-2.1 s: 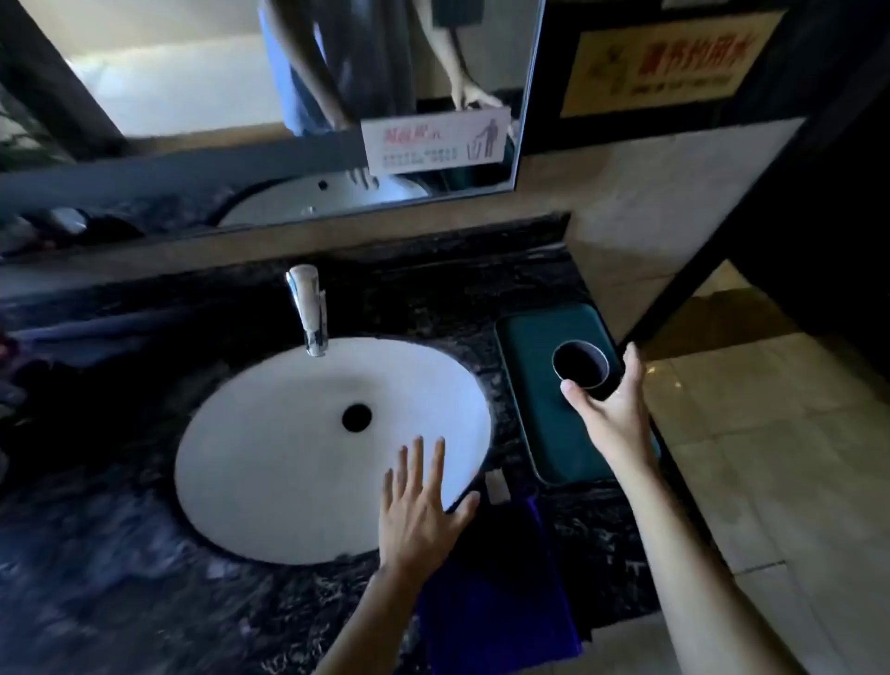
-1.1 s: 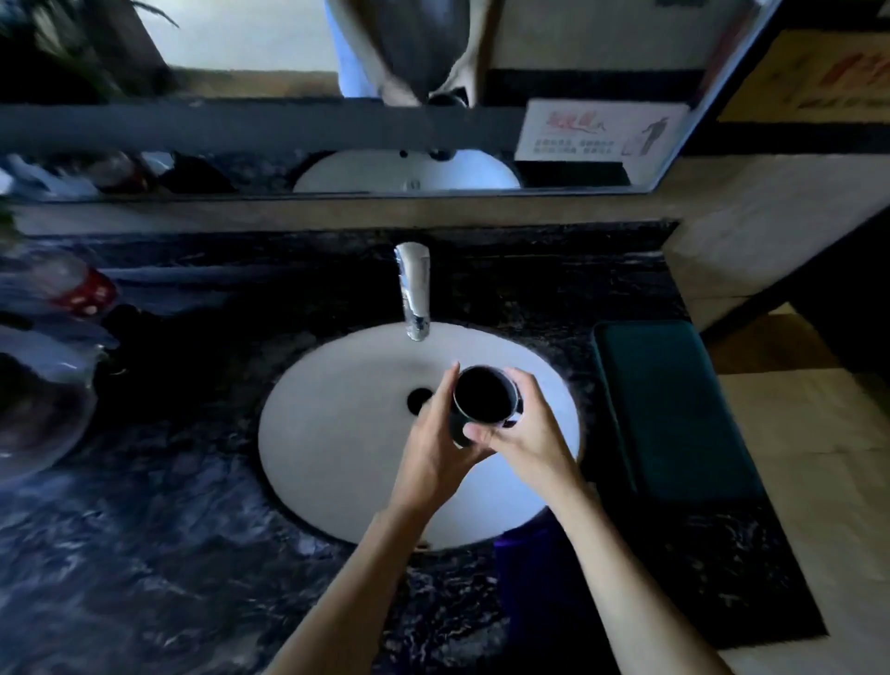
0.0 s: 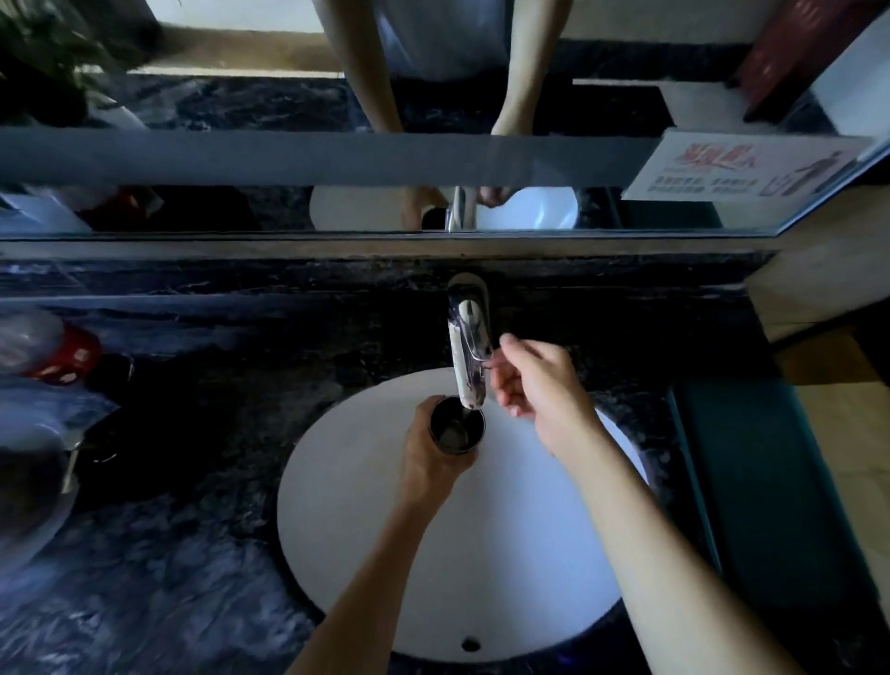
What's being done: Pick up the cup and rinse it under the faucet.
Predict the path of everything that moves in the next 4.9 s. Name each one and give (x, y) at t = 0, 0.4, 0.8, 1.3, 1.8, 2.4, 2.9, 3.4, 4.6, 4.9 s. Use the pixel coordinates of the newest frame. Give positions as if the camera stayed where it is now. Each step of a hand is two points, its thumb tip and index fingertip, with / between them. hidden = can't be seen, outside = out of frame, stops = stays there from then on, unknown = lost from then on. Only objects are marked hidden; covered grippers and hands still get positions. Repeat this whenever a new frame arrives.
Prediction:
dark green cup: (455, 427) (454, 419) (467, 423) (458, 420) (465, 429) (471, 441) (466, 425) (460, 423) (454, 429) (459, 435)
left hand: (473, 457)/(451, 407) (476, 447)/(451, 400) (488, 448)/(458, 405) (479, 450)/(452, 406) (484, 458)/(468, 423) (475, 416)/(477, 423) (469, 388)/(475, 405) (455, 378)/(462, 398) (441, 407)/(475, 409) (449, 409)/(475, 417)
right hand: (503, 343)/(491, 368) (503, 440)/(487, 425) (505, 419)/(485, 416) (509, 426)/(495, 423) (501, 430)/(487, 428) (486, 430)/(479, 416) (472, 410)/(472, 405) (470, 393)/(465, 399) (473, 400)/(470, 400) (466, 406)/(474, 413)

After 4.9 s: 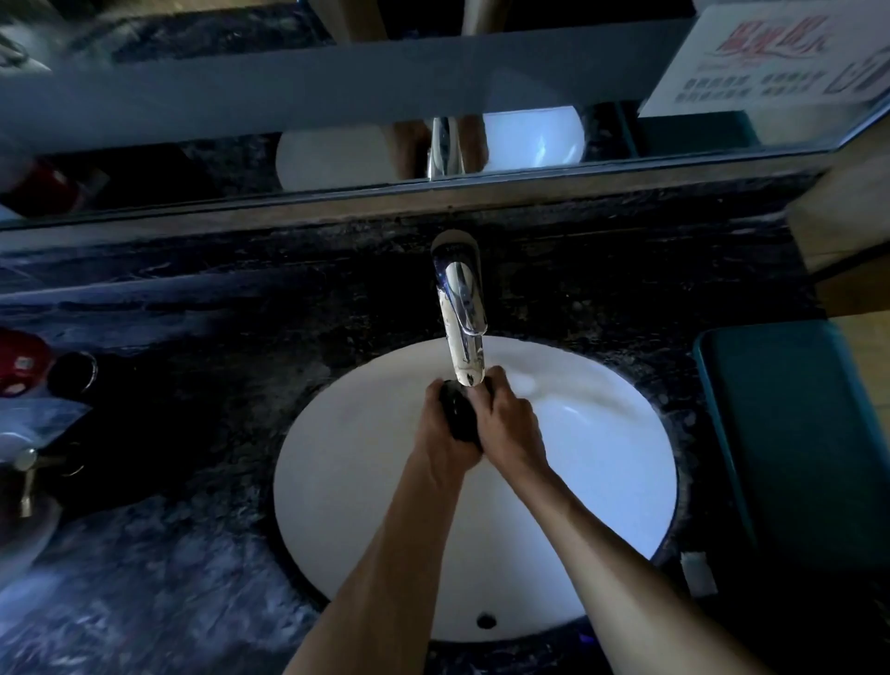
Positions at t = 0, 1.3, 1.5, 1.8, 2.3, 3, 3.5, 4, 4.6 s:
dark green cup: (460, 412) (459, 395) (470, 408) (461, 394) (463, 403) (475, 419) (469, 400) (459, 390) (472, 392)
left hand: (449, 382)/(477, 390) (472, 374)/(479, 384) (462, 364)/(483, 399) (461, 373)/(480, 390) (463, 378)/(482, 392) (483, 394)/(480, 397) (496, 421)/(459, 375) stops
right hand: (466, 380)/(476, 387) (468, 383)/(470, 365) (500, 390)/(482, 407) (462, 384)/(474, 376) (475, 385)/(479, 392) (506, 394)/(476, 412) (515, 402)/(501, 411) (505, 408)/(498, 405) (505, 414)/(503, 405)

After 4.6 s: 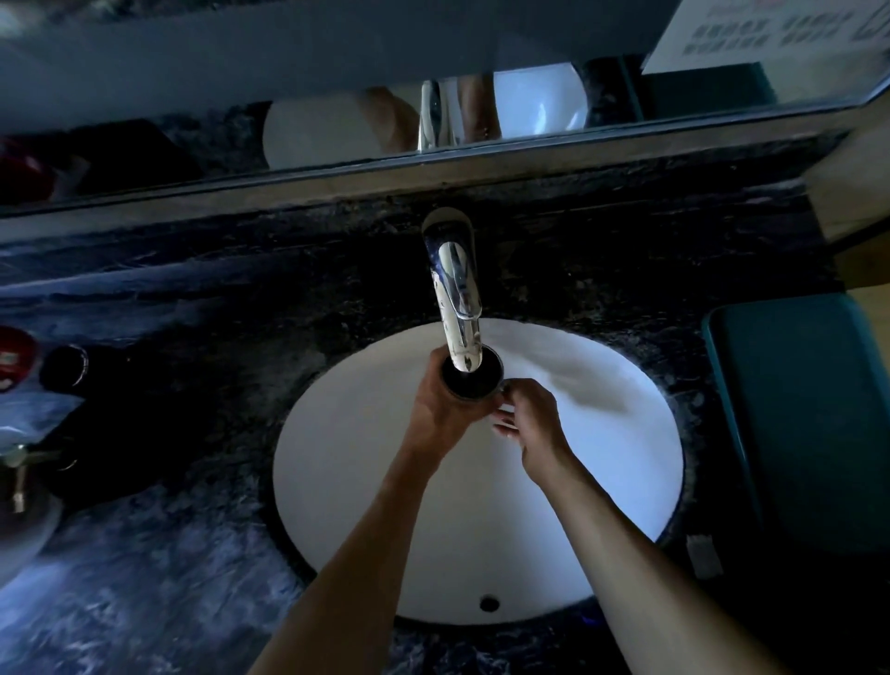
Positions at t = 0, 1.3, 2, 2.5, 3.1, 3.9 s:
dark green cup: (471, 376) (464, 401) (460, 398) (473, 399) (472, 386) (451, 373)
left hand: (495, 401)/(460, 360) (453, 357)/(487, 374) (449, 380)/(477, 370) (487, 375)/(478, 365) (494, 413)/(459, 367) (478, 402)/(447, 356)
right hand: (506, 397)/(503, 388) (470, 361)/(463, 367) (465, 366)/(474, 366) (498, 372)/(470, 377) (508, 387)/(489, 387) (508, 363)/(499, 366)

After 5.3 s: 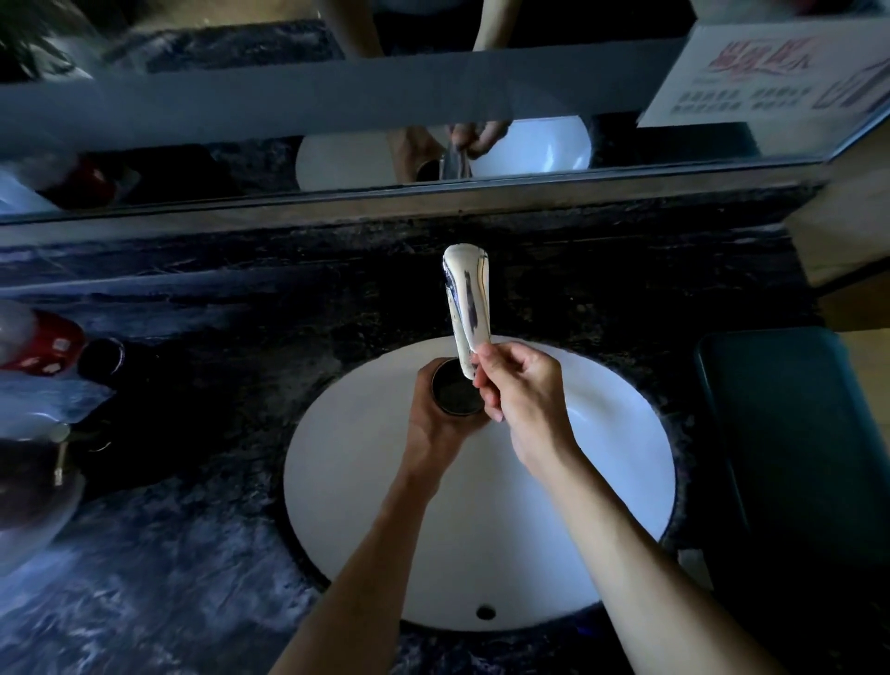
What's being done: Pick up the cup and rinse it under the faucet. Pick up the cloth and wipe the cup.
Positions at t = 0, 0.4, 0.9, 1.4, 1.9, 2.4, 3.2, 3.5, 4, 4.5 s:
dark green cup: (456, 388) (444, 437) (461, 521) (495, 576) (485, 588) (495, 583) (517, 520) (521, 485) (554, 469) (516, 492)
purple cloth: (591, 640) (591, 640) (591, 640) (591, 640) (591, 640) (682, 643) (565, 546) (552, 488) (574, 473) (550, 501)
left hand: (492, 420)/(466, 381) (479, 469)/(436, 416) (499, 557)/(459, 514) (535, 617)/(489, 552) (525, 626)/(479, 562) (534, 619)/(488, 556) (576, 544)/(535, 482) (569, 490)/(545, 440) (570, 496)/(525, 418) (553, 494)/(544, 457)
right hand: (483, 346)/(473, 370) (552, 470)/(546, 480) outside/(612, 637) outside/(630, 674) outside/(633, 633) (693, 660)/(663, 629) (611, 557)/(588, 466) (601, 469)/(574, 400) (626, 454)/(558, 423) (587, 458)/(535, 473)

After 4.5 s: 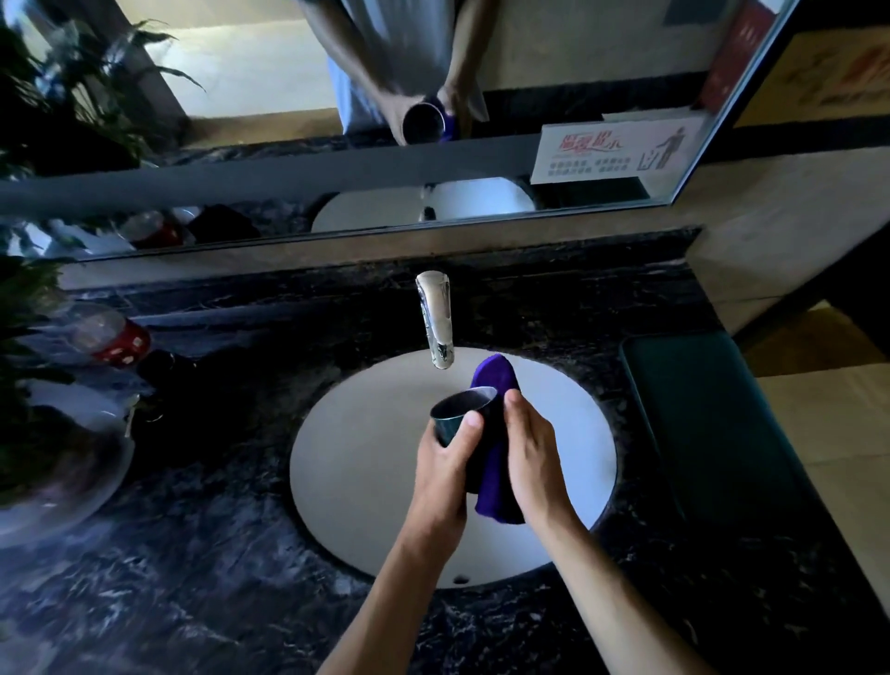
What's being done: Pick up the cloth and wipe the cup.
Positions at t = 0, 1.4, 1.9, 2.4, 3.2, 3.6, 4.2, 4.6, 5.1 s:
dark green cup: (463, 422) (458, 443) (469, 436) (476, 432) (471, 400) (473, 404) (462, 414) (490, 438) (487, 454)
purple cloth: (495, 443) (480, 452) (490, 449) (497, 439) (468, 458) (463, 452) (470, 469) (467, 448) (471, 454)
left hand: (484, 410)/(487, 405) (433, 410)/(474, 414) (447, 398)/(467, 428) (452, 388)/(494, 395) (476, 422)/(494, 425) (436, 372)/(480, 393) (443, 391)/(489, 402) (451, 386)/(479, 378) (469, 398)/(480, 383)
right hand: (510, 391)/(476, 408) (469, 411)/(474, 385) (498, 397)/(479, 405) (502, 377)/(473, 401) (482, 371)/(468, 364) (473, 380)/(474, 373) (476, 342)/(500, 378) (457, 353)/(483, 393) (463, 365)/(483, 401)

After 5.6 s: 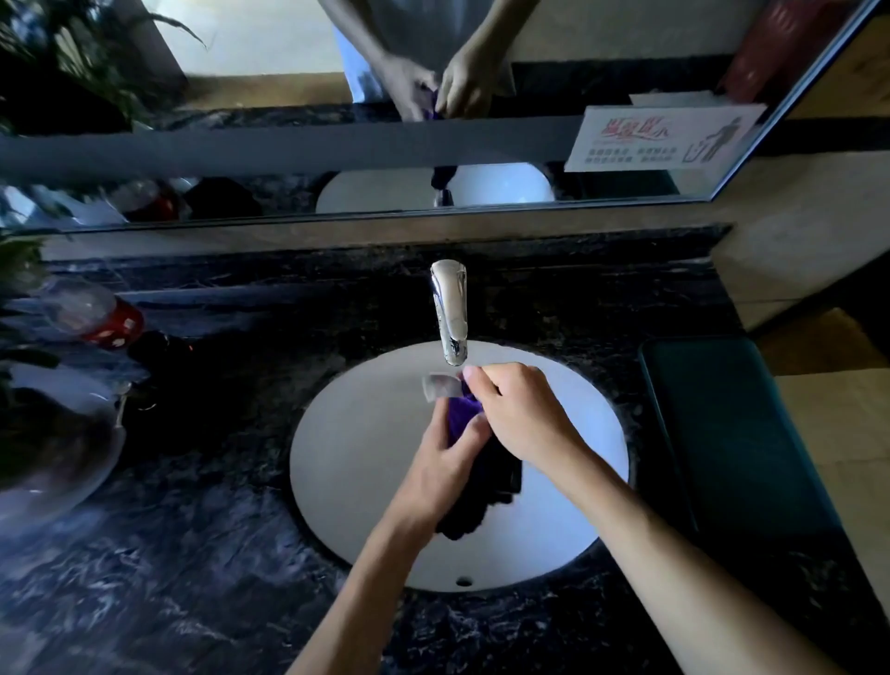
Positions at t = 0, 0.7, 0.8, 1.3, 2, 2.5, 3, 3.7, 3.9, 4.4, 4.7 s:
dark green cup: (494, 459) (507, 448) (499, 423) (503, 421) (491, 448) (488, 390) (487, 402) (490, 449) (487, 455) (474, 441) (484, 417)
purple cloth: (477, 461) (482, 462) (472, 475) (482, 480) (464, 462) (470, 437) (462, 435) (486, 500) (478, 501) (517, 439) (529, 398)
left hand: (479, 405)/(489, 405) (481, 393)/(496, 405) (466, 381)/(509, 411) (467, 380)/(519, 407) (465, 387)/(489, 411) (445, 385)/(495, 391) (423, 386)/(491, 385) (470, 390)/(520, 416) (496, 410)/(496, 415) (477, 419)/(481, 398) (451, 383)/(420, 348)
right hand: (470, 361)/(499, 404) (498, 350)/(514, 398) (509, 346)/(535, 388) (519, 337)/(533, 381) (482, 371)/(513, 408) (523, 341)/(527, 386) (511, 354)/(515, 404) (477, 364)/(514, 397) (469, 368)/(498, 407) (495, 405)/(467, 413) (540, 365)/(477, 370)

